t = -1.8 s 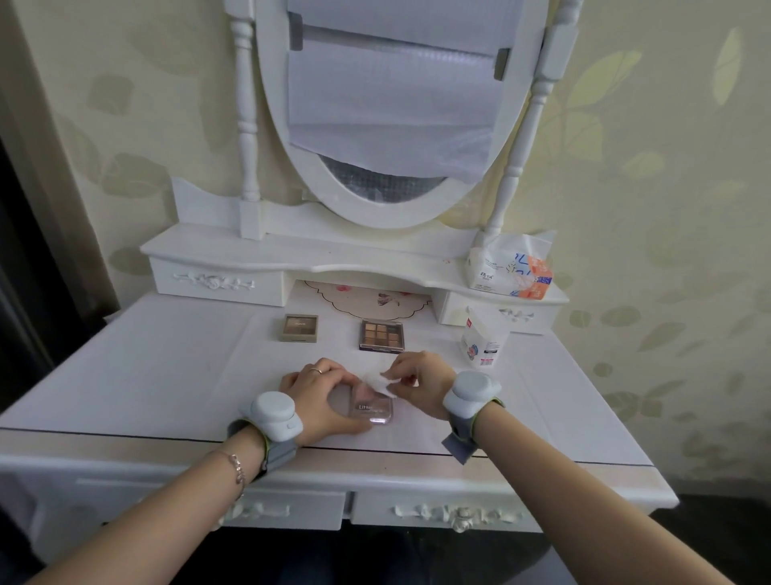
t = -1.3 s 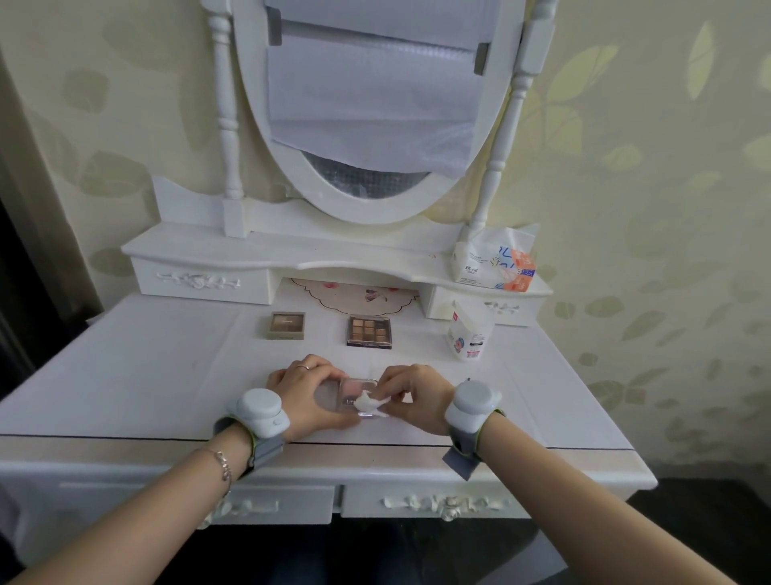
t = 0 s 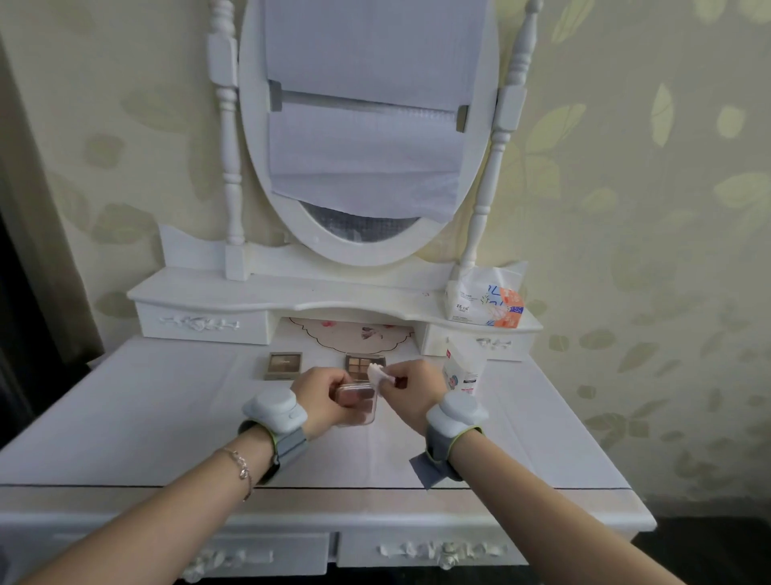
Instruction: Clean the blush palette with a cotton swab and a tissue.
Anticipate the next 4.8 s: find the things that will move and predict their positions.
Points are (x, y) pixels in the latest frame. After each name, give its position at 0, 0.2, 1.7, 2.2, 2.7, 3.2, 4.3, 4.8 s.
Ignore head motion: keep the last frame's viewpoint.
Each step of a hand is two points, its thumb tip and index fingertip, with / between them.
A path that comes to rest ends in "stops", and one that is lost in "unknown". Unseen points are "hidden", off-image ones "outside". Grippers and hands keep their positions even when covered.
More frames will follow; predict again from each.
small clear pink blush palette: (357, 403) (353, 393) (360, 351) (350, 359) (351, 356) (358, 352) (342, 385) (356, 405)
crumpled white tissue: (378, 375) (369, 358) (375, 382) (371, 379) (358, 388) (365, 379) (432, 387) (435, 404)
left hand: (374, 423)/(353, 406) (370, 405)/(352, 398) (378, 363)/(361, 357) (367, 366)/(351, 359) (368, 361)/(351, 353) (376, 354)/(362, 334) (353, 381)/(341, 372) (356, 414)/(357, 400)
right hand: (379, 374)/(380, 392) (371, 356)/(361, 359) (371, 392)/(368, 386) (370, 391)/(363, 384) (359, 396)/(364, 393) (366, 378)/(374, 374) (440, 399)/(437, 397) (428, 402)/(438, 405)

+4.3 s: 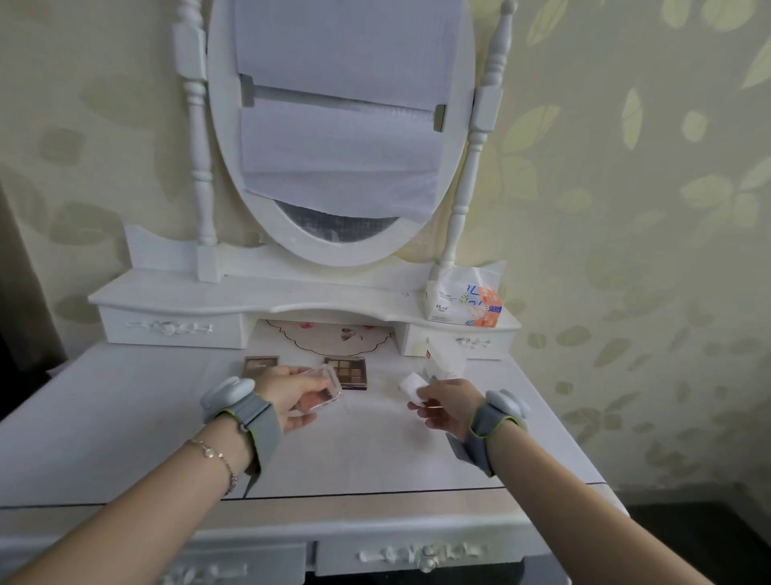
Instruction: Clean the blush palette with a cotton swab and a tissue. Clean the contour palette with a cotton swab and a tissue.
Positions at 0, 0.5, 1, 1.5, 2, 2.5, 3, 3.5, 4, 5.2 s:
small clear pink blush palette: (319, 388) (333, 409) (336, 403) (320, 396) (299, 378) (296, 367) (299, 370) stops
crumpled white tissue: (412, 387) (414, 404) (398, 417) stops
beige four-pan contour palette: (260, 365) (260, 365) (260, 365) (260, 365) (257, 363) (254, 361) (256, 362) (255, 361) (310, 415) (319, 441)
left hand: (330, 384)/(319, 374) (334, 417)/(335, 403) (333, 405)/(337, 377) (325, 388)/(316, 374) (300, 370)/(290, 360) (264, 379)/(260, 344) (261, 387)/(264, 348) (268, 383)/(265, 346) (318, 442)/(330, 383) (333, 467)/(330, 414)
right hand: (420, 399)/(417, 397) (408, 403)/(418, 406) (417, 395)/(402, 377) (324, 413)/(312, 366) (294, 396)/(294, 370) (295, 380)/(309, 371) (297, 384)/(311, 374) (303, 370)/(308, 342) (317, 434)/(317, 408) (340, 451)/(350, 448)

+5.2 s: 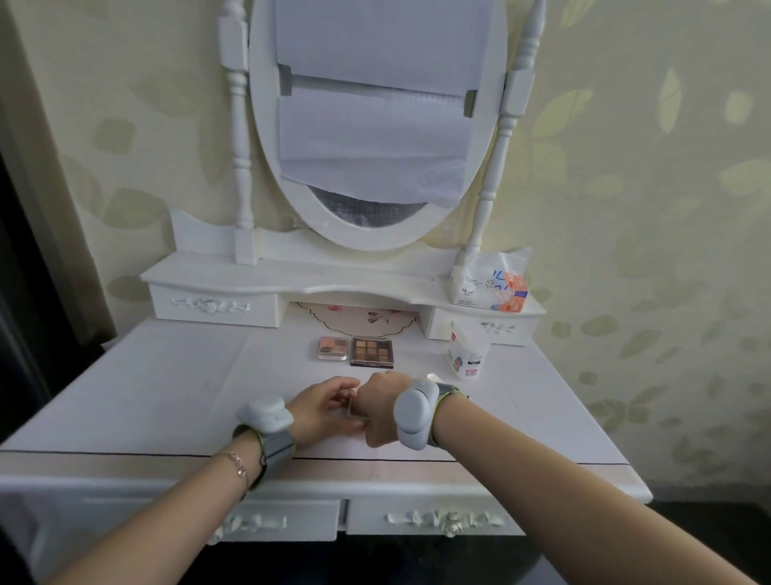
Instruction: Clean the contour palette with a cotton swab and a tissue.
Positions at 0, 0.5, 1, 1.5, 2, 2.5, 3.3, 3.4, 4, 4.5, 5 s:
beige four-pan contour palette: (354, 408) (360, 416) (360, 420) (361, 412) (364, 416) (366, 420) (365, 420) (364, 420) (364, 417) (365, 418) (358, 414)
white cotton swab: hidden hidden hidden hidden hidden (480, 417) (469, 417) (464, 418) (467, 419) (445, 423) (393, 400)
left hand: (366, 433)/(360, 389) (364, 439)/(357, 385) (359, 446)/(350, 369) (353, 446)/(355, 400) (363, 433)/(357, 400) (367, 447)/(358, 401) (361, 443)/(358, 400) (362, 443)/(359, 399) (365, 447)/(358, 401) (361, 448)/(358, 401) (357, 440)/(351, 395)
right hand: (371, 421)/(381, 418) (361, 410)/(365, 414) (373, 370)/(362, 387) (365, 368)/(369, 379) (386, 368)/(386, 378) (461, 380)/(472, 390) (475, 418)/(472, 412) (476, 412)/(470, 413) (467, 399)/(455, 398) (462, 415)/(457, 418) (410, 402)/(401, 403)

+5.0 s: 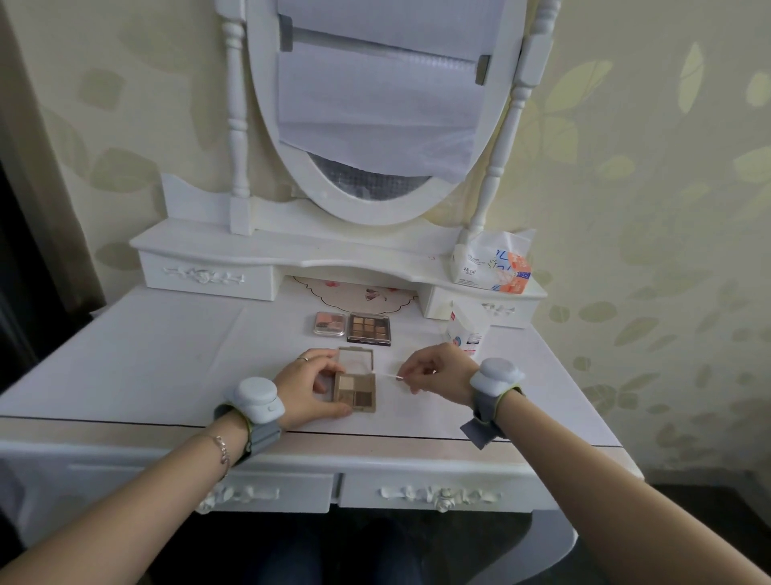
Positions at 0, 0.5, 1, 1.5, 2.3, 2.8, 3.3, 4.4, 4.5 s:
white cotton swab: (390, 376) (391, 380) (388, 390) (386, 390) (389, 377) (389, 386) (389, 394) (388, 391) (389, 380)
right hand: (408, 378)/(398, 380) (402, 379)/(408, 387) (400, 388)/(407, 394) (399, 388)/(404, 395) (402, 378)/(406, 386) (402, 387)/(408, 392) (402, 392)/(409, 397) (402, 388)/(404, 395) (403, 378)/(405, 388)

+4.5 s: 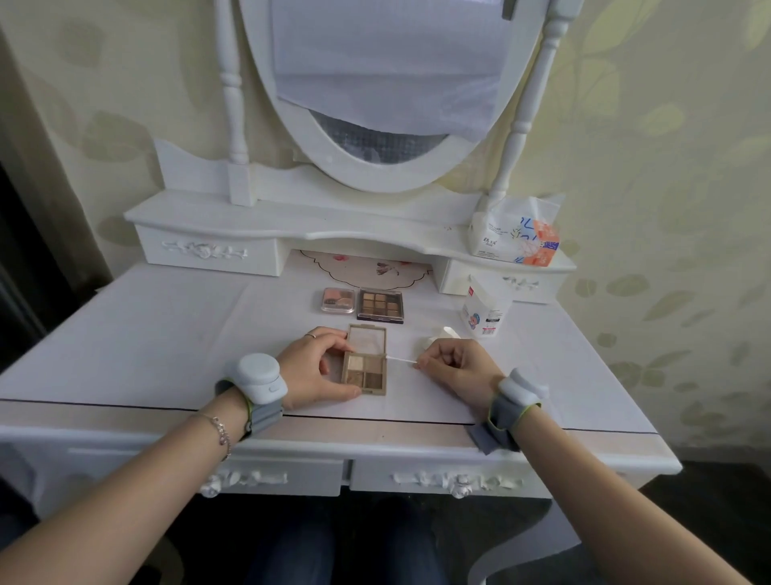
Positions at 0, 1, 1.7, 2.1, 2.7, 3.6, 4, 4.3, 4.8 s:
white cotton swab: (402, 361) (401, 380) (401, 388) (396, 344) (381, 350) (378, 377) (382, 385) (382, 372) (367, 351)
right hand: (417, 359)/(420, 370) (414, 374)/(414, 384) (414, 381)/(415, 391) (410, 346)/(401, 352) (402, 346)/(390, 349) (394, 370)/(387, 373) (395, 372)/(389, 377) (398, 364)/(392, 370) (381, 345)/(373, 351)

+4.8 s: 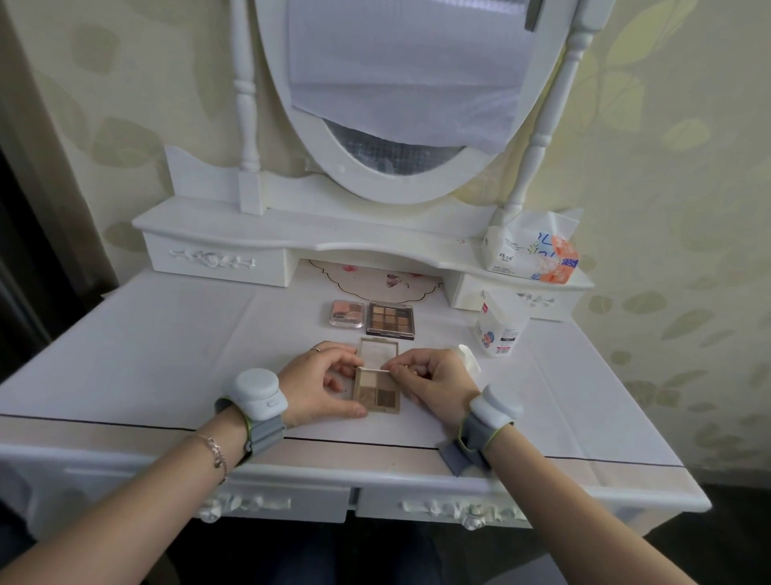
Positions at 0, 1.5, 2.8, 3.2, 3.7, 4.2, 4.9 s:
white cotton swab: (377, 370) (373, 401) (388, 386) (395, 384) (403, 384) (429, 374) (400, 359)
left hand: (365, 412)/(365, 363) (356, 413)/(366, 364) (373, 414)/(363, 367) (376, 416)/(363, 367) (368, 407)/(361, 365) (378, 414)/(363, 366) (387, 408)/(356, 382)
right hand: (392, 365)/(384, 371) (390, 390)/(381, 393) (401, 380)/(392, 386) (412, 380)/(400, 387) (422, 381)/(410, 388) (441, 375)/(427, 379) (413, 365)/(399, 366)

